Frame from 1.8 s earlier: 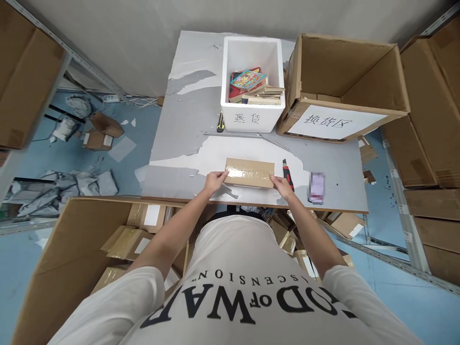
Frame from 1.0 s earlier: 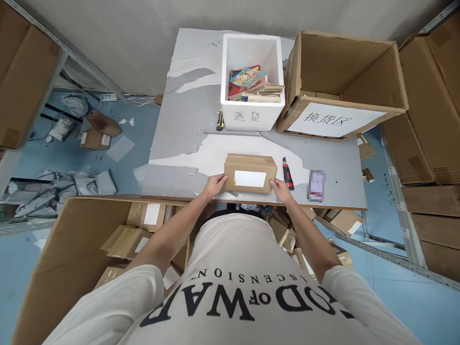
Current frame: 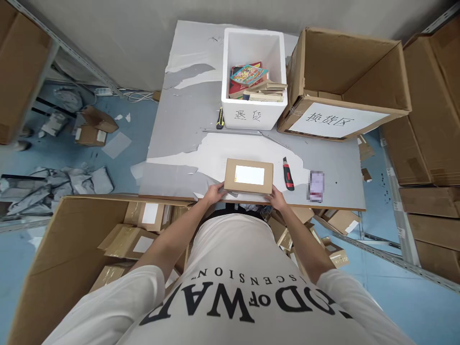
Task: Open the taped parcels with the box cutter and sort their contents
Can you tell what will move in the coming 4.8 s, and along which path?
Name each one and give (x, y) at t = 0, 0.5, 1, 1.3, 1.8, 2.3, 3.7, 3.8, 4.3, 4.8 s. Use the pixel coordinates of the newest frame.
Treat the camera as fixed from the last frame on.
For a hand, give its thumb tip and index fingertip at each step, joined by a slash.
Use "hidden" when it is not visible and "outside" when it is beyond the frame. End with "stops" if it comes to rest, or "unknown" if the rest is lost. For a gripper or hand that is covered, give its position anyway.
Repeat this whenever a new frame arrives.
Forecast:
small taped cardboard parcel: (249, 176) (250, 170) (248, 168) (249, 169) (248, 167) (247, 168) (254, 170) (254, 169) (252, 170) (249, 170)
red and black box cutter: (288, 174) (288, 174) (288, 174) (286, 167) (233, 162) (236, 165) (288, 184) (286, 191) (294, 181) (282, 180)
left hand: (228, 190)/(228, 184) (226, 171)/(225, 170) (234, 173)/(228, 171) (234, 174)/(226, 170) (233, 172)/(225, 168) (233, 172)/(225, 169) (247, 183)/(245, 156) (246, 183)/(244, 156) (239, 163)/(237, 148) (230, 163)/(229, 159)
right hand: (265, 194)/(267, 183) (270, 177)/(268, 176) (272, 172)/(271, 173) (281, 180)/(290, 170) (249, 170)/(239, 160) (255, 170)/(241, 165) (284, 194)/(282, 183) (283, 199)/(279, 188) (289, 190)/(288, 187) (279, 183)/(279, 181)

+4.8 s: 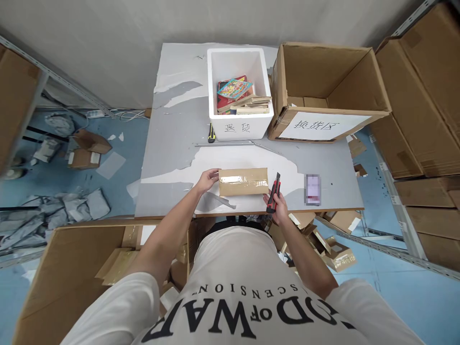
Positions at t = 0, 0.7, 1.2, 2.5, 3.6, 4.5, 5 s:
red and black box cutter: (274, 194) (257, 153) (270, 165) (267, 166) (276, 188) (279, 191) (279, 205)
left hand: (224, 177)/(222, 172) (235, 204)/(232, 202) (232, 205)/(231, 200) (221, 192)/(220, 189) (241, 196)/(234, 168) stops
right hand: (274, 193)/(274, 190) (256, 154)/(256, 151) (269, 167)/(270, 165) (269, 169)/(269, 166) (275, 191)/(278, 178) (279, 195)/(277, 182) (284, 212)/(280, 199)

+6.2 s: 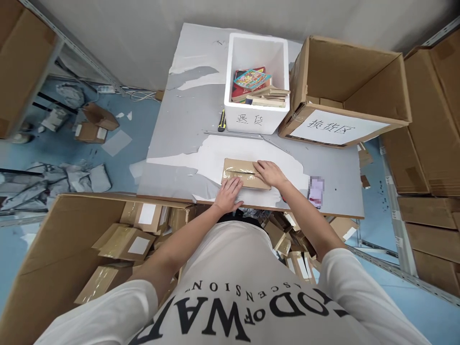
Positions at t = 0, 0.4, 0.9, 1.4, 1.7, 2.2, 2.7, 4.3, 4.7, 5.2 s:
small taped cardboard parcel: (246, 174) (247, 170) (247, 168) (247, 174) (247, 173) (249, 170) (248, 178) (250, 179) (268, 180) (268, 180)
black 365 book: hidden hidden hidden hidden hidden hidden hidden (259, 151) (263, 166) (255, 166)
translucent white wrapping sheet: hidden (244, 173) (244, 173) (244, 173) (244, 173) (244, 173) (244, 173) (274, 139) (281, 164) (287, 166)
right hand: (255, 174)/(253, 164) (258, 152)/(262, 158) (252, 171)/(248, 162) (254, 197)/(244, 192) (258, 195)/(247, 189) (257, 180)/(257, 180) (262, 190)/(274, 171) (276, 145)/(274, 133) (274, 171)/(274, 163) (279, 170)/(275, 166)

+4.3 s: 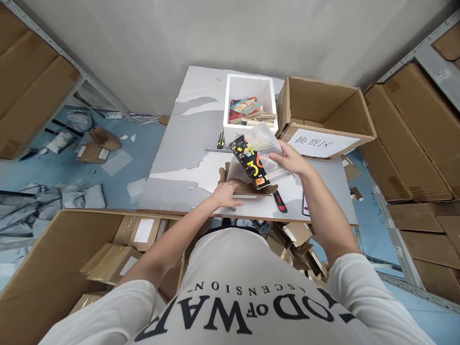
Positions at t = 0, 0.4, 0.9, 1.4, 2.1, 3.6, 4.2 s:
small taped cardboard parcel: (248, 187) (263, 184) stops
black 365 book: (254, 161) (259, 175) (251, 175) (240, 168) (238, 165) (250, 166) (250, 171)
translucent white wrapping sheet: (264, 149) (272, 170) (277, 171) (287, 164) (283, 165) (255, 159) (255, 159)
left hand: (242, 203)/(240, 189) (248, 184)/(248, 180) (242, 184)/(241, 180) (230, 178)/(230, 174) (228, 175)/(228, 171) (235, 188)/(232, 187) (232, 191)/(227, 186)
right hand: (268, 155)/(266, 146) (268, 178)/(268, 173) (273, 177)/(269, 175) (292, 159)/(292, 159) (292, 158)/(297, 161) (258, 142)/(256, 143) (266, 145)/(262, 150)

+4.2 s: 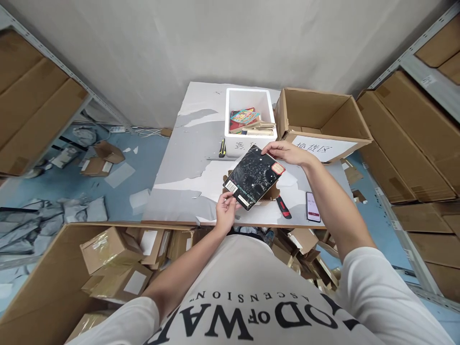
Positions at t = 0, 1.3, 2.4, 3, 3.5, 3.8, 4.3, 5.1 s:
small taped cardboard parcel: (267, 192) (267, 192) (267, 192) (267, 192) (252, 182) (249, 187) stops
black 365 book: (254, 177) (252, 171) (260, 113) (244, 113) stops
left hand: (237, 198)/(231, 194) (244, 199)/(244, 207) (219, 198)/(220, 196) (227, 209)/(222, 203) (230, 200)/(228, 197) (227, 198)/(226, 198) (226, 210)/(224, 201) (233, 195)/(219, 190)
right hand: (267, 153)/(264, 157) (258, 147)/(260, 152) (269, 112)/(270, 111) (283, 134)/(282, 132) (265, 203)/(264, 199) (263, 200)/(263, 204) (263, 213)/(264, 202) (279, 192)/(275, 196)

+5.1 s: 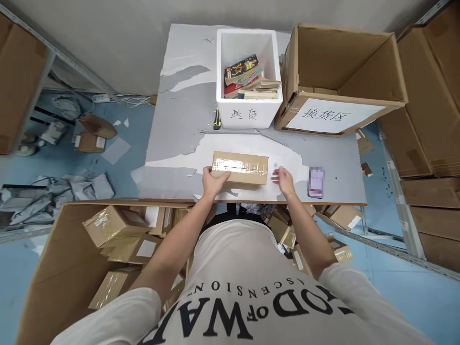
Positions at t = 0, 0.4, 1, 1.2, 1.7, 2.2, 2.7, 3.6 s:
red and black box cutter: (283, 181) (283, 181) (312, 159) (240, 152) (231, 157) (237, 157) (283, 166) (282, 168)
left hand: (229, 173)/(213, 168) (229, 171)/(214, 167) (230, 168)/(214, 164) (230, 163)/(215, 160) stops
right hand: (280, 169)/(275, 173) (287, 194)/(290, 188) (307, 172)/(315, 159) (251, 159)/(243, 147) (241, 158)/(229, 153) (245, 159)/(232, 154) (300, 168)/(278, 163) (281, 181)/(283, 170)

